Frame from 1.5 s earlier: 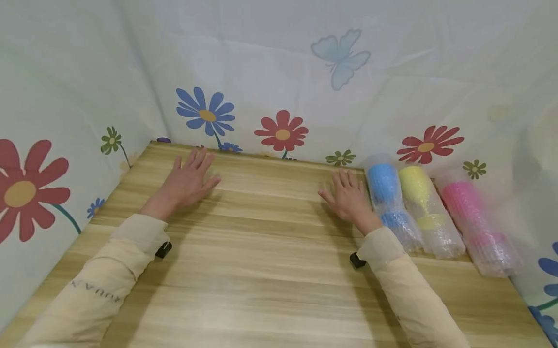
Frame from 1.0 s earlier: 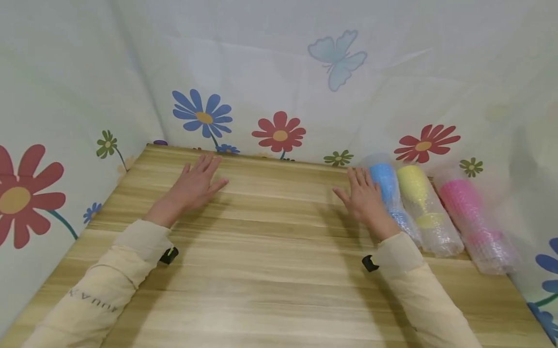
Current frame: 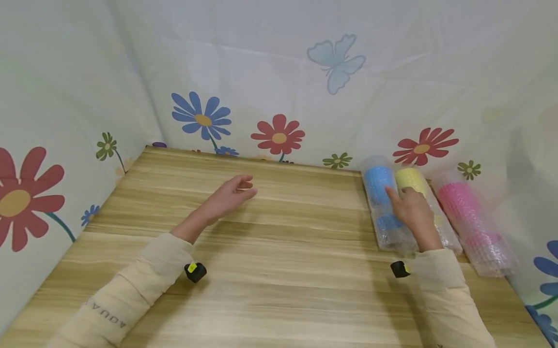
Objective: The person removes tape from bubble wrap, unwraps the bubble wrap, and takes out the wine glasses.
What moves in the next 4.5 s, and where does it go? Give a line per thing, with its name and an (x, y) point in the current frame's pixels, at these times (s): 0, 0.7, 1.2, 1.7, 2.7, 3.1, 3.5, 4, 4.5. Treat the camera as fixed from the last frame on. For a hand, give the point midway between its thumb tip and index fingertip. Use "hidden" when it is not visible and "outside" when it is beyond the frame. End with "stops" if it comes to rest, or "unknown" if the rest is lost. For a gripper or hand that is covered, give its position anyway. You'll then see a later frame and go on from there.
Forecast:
blue plastic wine glass: (382, 198) (382, 199) (363, 202) (341, 206) (318, 211) stops
clear bubble wrap sheet: (384, 207) (384, 207) (365, 212) (342, 218) (319, 224) (315, 224) stops
yellow wine glass in bubble wrap: (426, 205) (426, 205) (419, 212) (412, 212) stops
left hand: (250, 183) (279, 201) (291, 212) (303, 221) (307, 230) (305, 233) (301, 234) (298, 225) (299, 225)
right hand: (387, 188) (380, 201) (358, 209) (336, 213) (314, 219) (311, 217) (310, 229) stops

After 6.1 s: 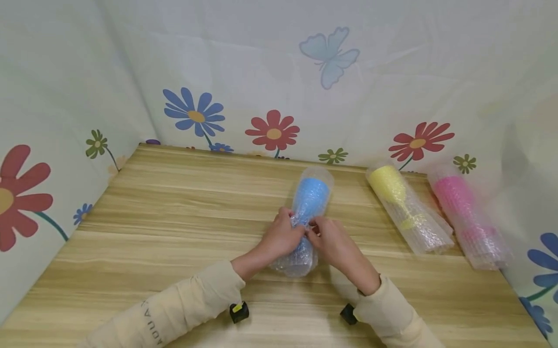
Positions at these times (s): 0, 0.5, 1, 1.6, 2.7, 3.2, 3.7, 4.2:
right hand: (302, 227) (304, 229) (303, 231) (304, 224) (306, 221) (310, 217) (313, 217) (330, 228)

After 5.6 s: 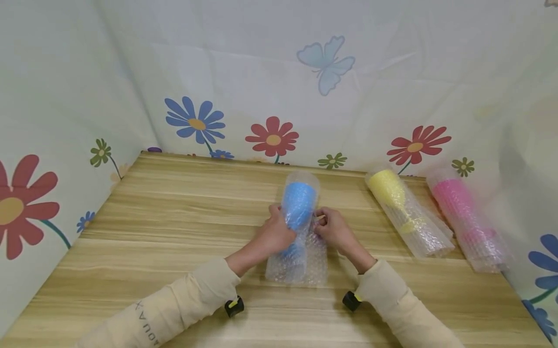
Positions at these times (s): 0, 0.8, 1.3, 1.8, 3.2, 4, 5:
left hand: (281, 218) (284, 207) (282, 201) (285, 199) (289, 199) (287, 202) (291, 203)
right hand: (309, 221) (307, 226) (305, 223) (301, 213) (304, 211) (300, 205) (294, 199)

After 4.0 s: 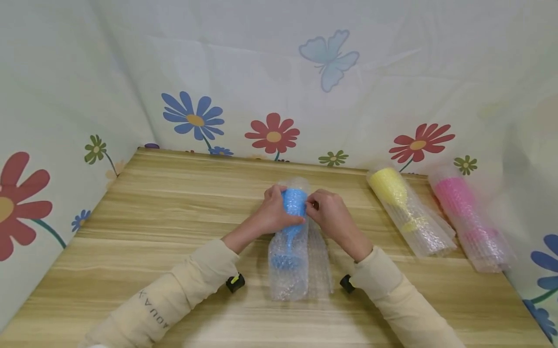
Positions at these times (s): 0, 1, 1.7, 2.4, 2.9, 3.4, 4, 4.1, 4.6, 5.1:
blue plastic wine glass: (292, 221) (293, 222) (292, 221) (287, 221) (286, 221) (287, 221) (286, 221) (285, 221) (279, 220) (269, 218)
clear bubble wrap sheet: (296, 242) (297, 242) (295, 241) (288, 241) (290, 242) (292, 241) (294, 242) (293, 242) (290, 242) (284, 241)
left hand: (288, 201) (291, 202) (290, 202) (286, 198) (285, 198) (287, 198) (286, 202) (288, 199) (292, 212) (281, 207)
right hand: (301, 204) (295, 198) (307, 193) (311, 192) (328, 197) (309, 231) (300, 233) (298, 234) (300, 236) (298, 239)

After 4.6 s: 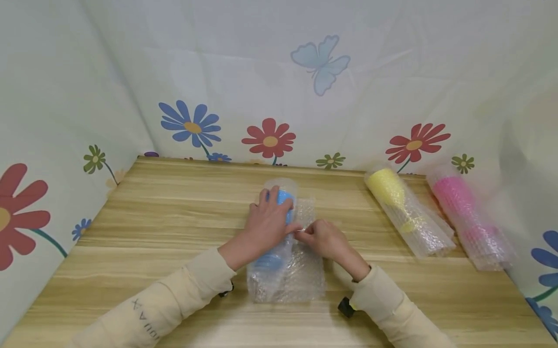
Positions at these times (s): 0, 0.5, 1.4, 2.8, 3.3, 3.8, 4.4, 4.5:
blue plastic wine glass: (276, 223) (267, 221) (262, 221) (259, 220) (258, 220) stops
clear bubble wrap sheet: (288, 246) (282, 245) (280, 244) (279, 242) (278, 242) (275, 242) stops
left hand: (289, 215) (278, 210) (270, 208) (261, 207) (258, 206) (255, 206) stops
right hand: (298, 238) (296, 242) (297, 240) (297, 238) (298, 238) (281, 233) (277, 233) (275, 233)

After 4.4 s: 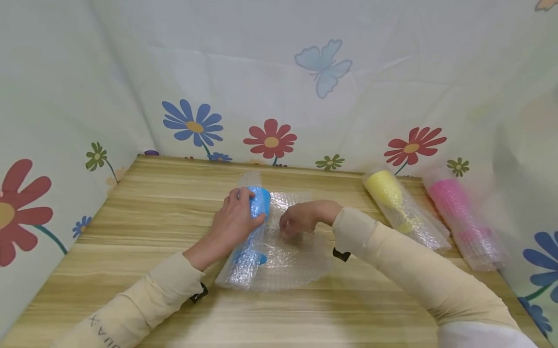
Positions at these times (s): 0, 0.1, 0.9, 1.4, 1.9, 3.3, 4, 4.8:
blue plastic wine glass: (256, 218) (256, 219) (252, 219) (245, 219) (240, 219) (231, 219) stops
clear bubble wrap sheet: (275, 241) (274, 241) (272, 243) (267, 242) (262, 241) (257, 243) stops
left hand: (254, 205) (254, 205) (248, 203) (239, 203) (230, 203) (215, 206) (204, 211) (188, 218)
right hand: (278, 232) (276, 232) (270, 235) (259, 222) (253, 217) (232, 209) stops

